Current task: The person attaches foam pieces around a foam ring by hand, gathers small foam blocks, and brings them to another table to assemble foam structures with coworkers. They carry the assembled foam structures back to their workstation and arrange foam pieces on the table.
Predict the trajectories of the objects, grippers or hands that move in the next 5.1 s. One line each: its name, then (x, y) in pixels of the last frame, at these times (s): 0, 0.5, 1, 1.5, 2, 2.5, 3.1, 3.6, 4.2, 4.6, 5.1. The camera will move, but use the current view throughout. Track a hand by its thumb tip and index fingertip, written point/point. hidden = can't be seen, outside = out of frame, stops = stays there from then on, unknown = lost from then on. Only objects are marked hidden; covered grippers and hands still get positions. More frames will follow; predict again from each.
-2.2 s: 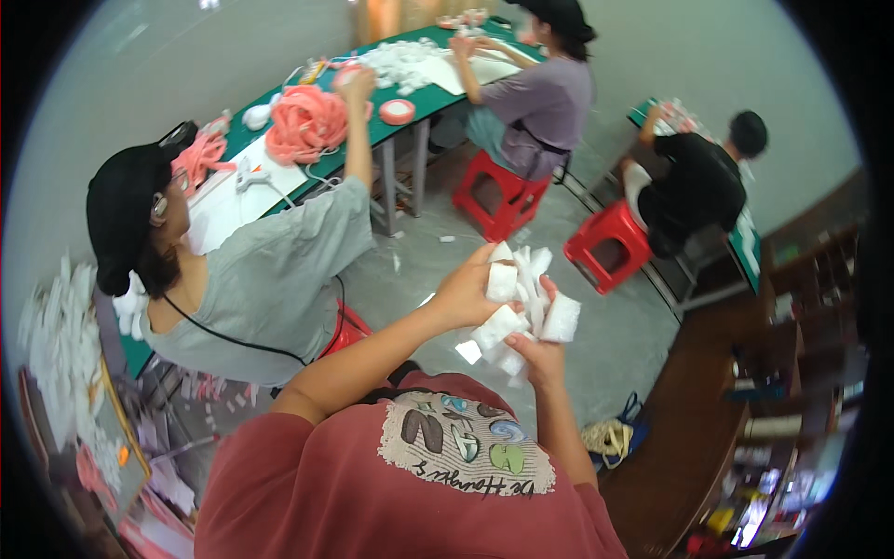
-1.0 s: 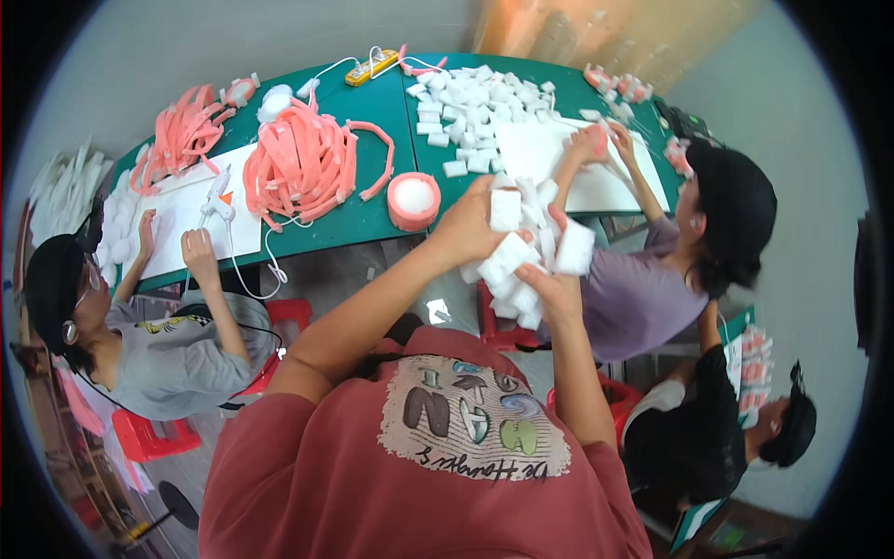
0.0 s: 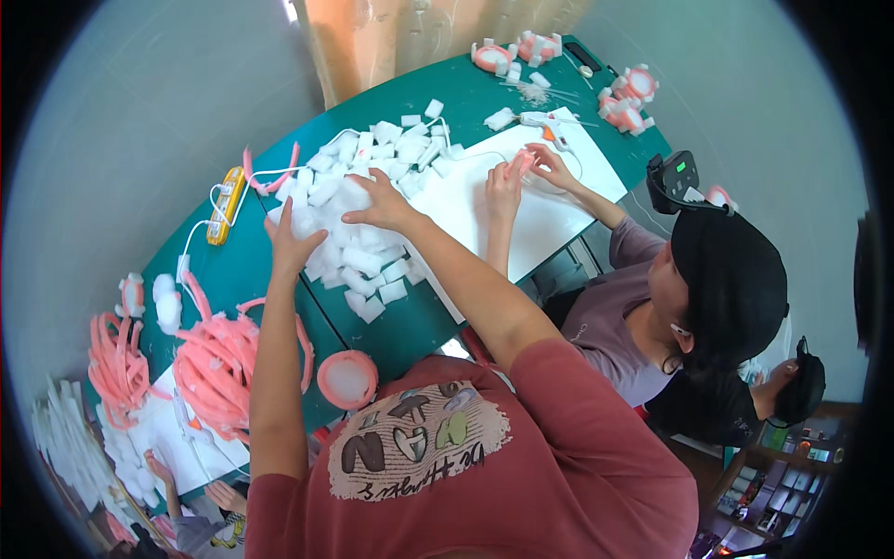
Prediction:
bunch of white foam blocks: (335, 217) (351, 203) (351, 203) hidden hidden hidden hidden hidden hidden hidden hidden
left hand: (325, 234)/(291, 200) (296, 225)/(298, 216) (278, 249)/(265, 236) (295, 320)/(238, 295) (503, 478)/(521, 469) (386, 544)/(375, 539) outside outside outside outside outside
right hand: (345, 224)/(354, 176) (370, 198)/(375, 174) (425, 307)/(421, 288) (537, 428)/(537, 415) (535, 472)/(536, 460) (530, 537)/(529, 526) (548, 558)/(545, 552) outside outside outside outside

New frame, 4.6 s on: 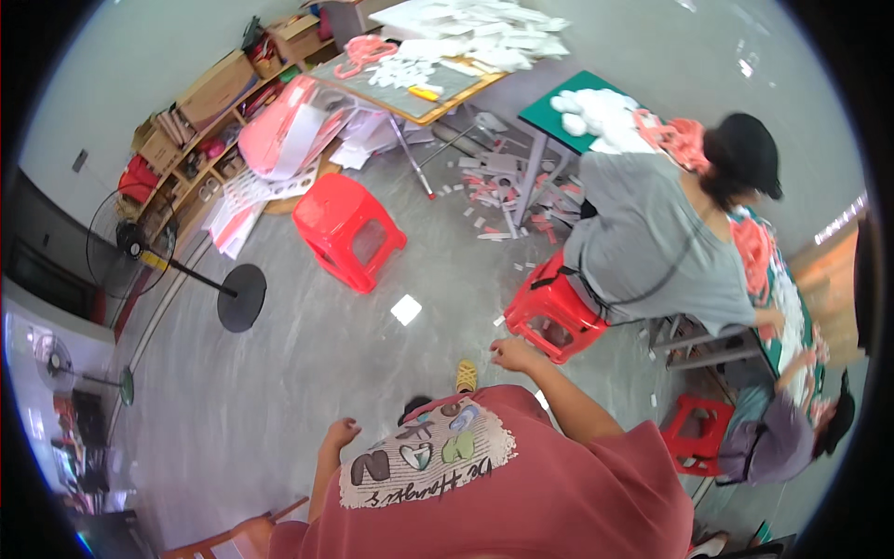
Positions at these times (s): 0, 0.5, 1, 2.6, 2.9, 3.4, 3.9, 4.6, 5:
yellow utility knife: (423, 94) (423, 94) (423, 94) (456, 79) (489, 103) (450, 88) (438, 85) (427, 67) (427, 67)
bunch of white foam blocks: (401, 71) (401, 71) (401, 71) (401, 71) (401, 71) (401, 71) (401, 71) (433, 76) (427, 93)
left hand: (360, 434)/(354, 427) (331, 381)/(326, 378) (333, 208)/(333, 206) (450, 82)/(454, 85) (441, 108)/(450, 103) (404, 97)/(412, 88) (394, 73)/(397, 71) (421, 64)/(428, 54) (403, 65)/(407, 56)
right hand: (490, 364)/(488, 350) (445, 258)/(445, 251) (417, 151)/(417, 149) (444, 85)/(456, 83) (475, 115)/(490, 116) (447, 106)/(460, 97) (442, 107)/(454, 95) (440, 59)/(453, 51) (451, 65)/(459, 58)

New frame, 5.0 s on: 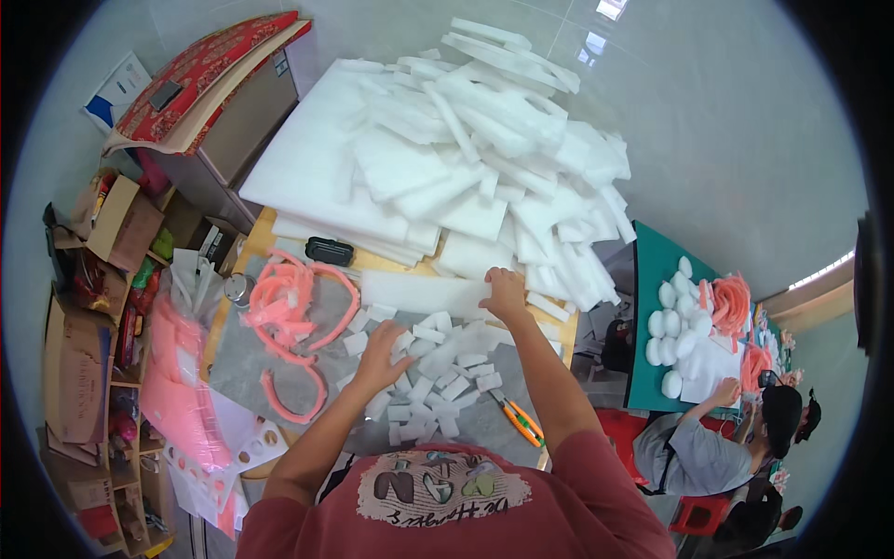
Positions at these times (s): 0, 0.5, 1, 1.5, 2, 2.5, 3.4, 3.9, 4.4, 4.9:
white foam sheet: (430, 293) (440, 165) hidden hidden hidden hidden hidden hidden hidden hidden
narrow white foam strip: (528, 336) (528, 336) (528, 336) (528, 336) (513, 368) (509, 339) (529, 336) stops
bunch of white foam blocks: (444, 352) (444, 352) (444, 352) (439, 343) (431, 350) (431, 350) (421, 352) (427, 342) (424, 342) (421, 337)
left hand: (411, 362)/(405, 331) (381, 367)/(378, 351) (365, 366)/(363, 350) (399, 355)/(390, 311) (367, 375)/(358, 348) (354, 386)/(347, 367) (374, 393)/(371, 349) (393, 366)/(388, 306) (412, 374)/(416, 311) (413, 369)/(419, 313)
right hand: (483, 306)/(489, 280) (498, 164)/(515, 162) (467, 173)/(475, 162) (478, 364)/(495, 307) (492, 355)/(502, 318) (518, 369)/(529, 357) (466, 377)/(476, 319) (459, 377)/(472, 314) (432, 383)/(440, 315) (426, 377)/(437, 314)

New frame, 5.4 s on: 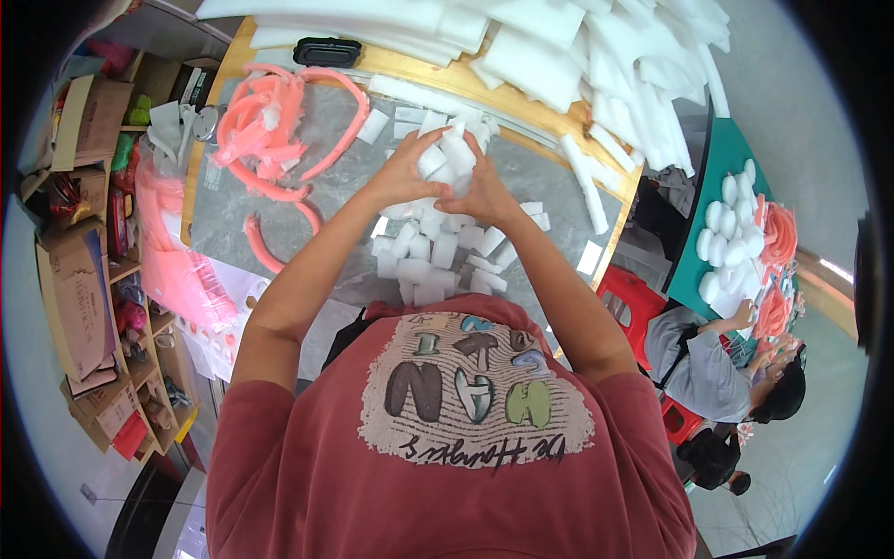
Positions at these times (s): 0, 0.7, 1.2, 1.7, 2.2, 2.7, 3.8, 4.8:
bunch of white foam blocks: (448, 158) (451, 150) (500, 143) (627, 227) (692, 413) (668, 495) (704, 486) (773, 410)
left hand: (449, 200)/(451, 132) (458, 182)/(446, 136) (514, 184)/(495, 117) (600, 258)/(614, 185) (667, 413)/(699, 385) (648, 495)/(669, 482) (690, 491)/(700, 485) (764, 414)/(772, 404)
right hand: (439, 208)/(469, 135) (428, 215)/(438, 160) (457, 199)/(503, 129) (545, 252)/(564, 218) (653, 402)/(681, 382) (655, 481)/(667, 474) (694, 478)/(698, 475) (765, 405)/(767, 400)

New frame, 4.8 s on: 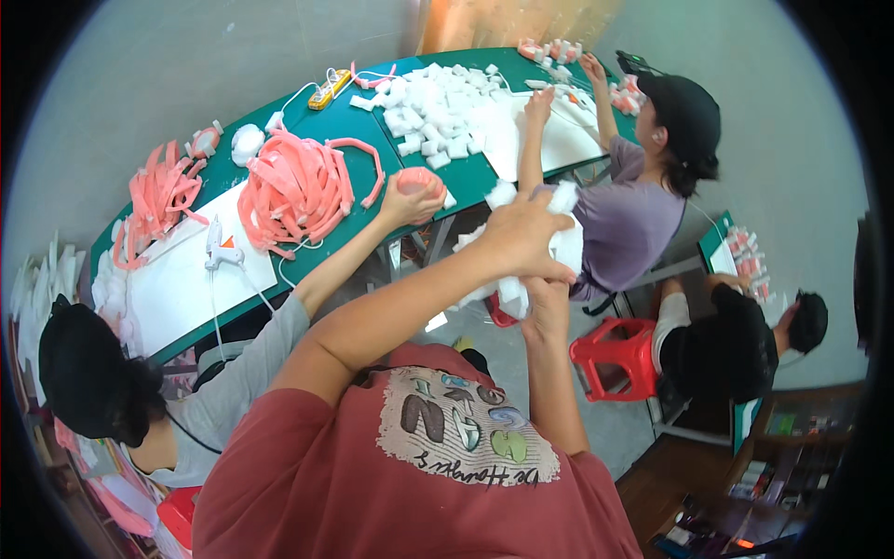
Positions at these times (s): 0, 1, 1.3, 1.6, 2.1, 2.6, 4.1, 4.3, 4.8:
bunch of white foam blocks: (528, 249) (443, 94) (437, 95) (437, 95) hidden hidden hidden hidden hidden
left hand: (567, 280)/(569, 224) (432, 100)/(425, 87) (428, 95)/(422, 83) (375, 148)/(373, 145) (408, 276)/(409, 268) (451, 317)/(448, 304) (445, 344)/(441, 336) (402, 241)/(400, 232) (400, 194)/(405, 182)
right hand: (517, 270)/(528, 245) (450, 107)/(462, 84) (470, 121)/(484, 96) (479, 209)/(477, 199) (451, 255)/(445, 242) (486, 274)/(480, 263) (441, 194)/(439, 175) (427, 196)/(421, 179) (429, 201)/(422, 186)

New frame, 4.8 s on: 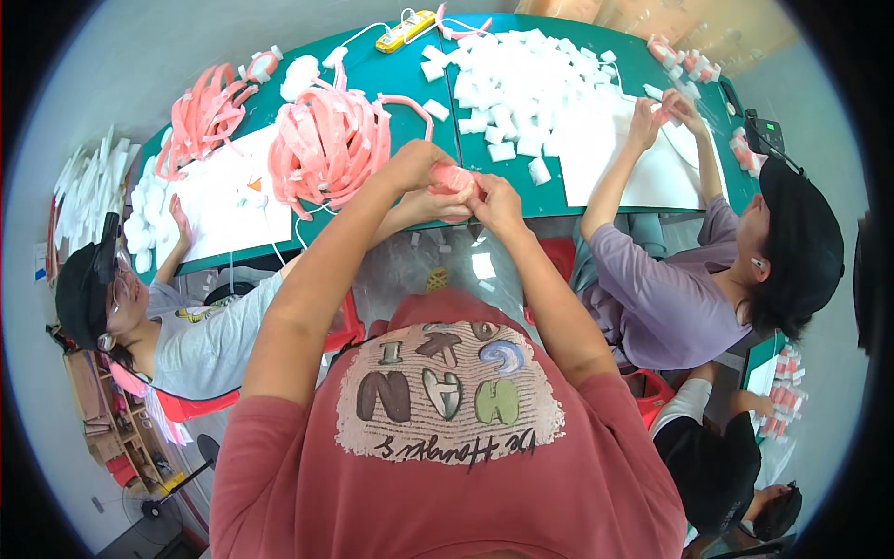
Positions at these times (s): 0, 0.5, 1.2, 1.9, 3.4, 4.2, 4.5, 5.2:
pink foam ring with white center: (453, 180) (453, 182) (453, 167) (473, 184) (546, 212) (534, 180) stops
left hand: (438, 180)/(450, 167) (438, 191)/(453, 167) (440, 177)/(452, 149) (462, 154)/(469, 149) (534, 142)/(534, 123) (422, 150)/(419, 143) (366, 334)/(363, 321) (361, 546)/(359, 543)
right hand: (470, 198)/(468, 177) (470, 199)/(469, 175) (469, 185)/(480, 159) (486, 198)/(492, 178) (552, 227)/(555, 222) (553, 210)/(571, 189) (464, 278)/(457, 267) (340, 484)/(335, 479)

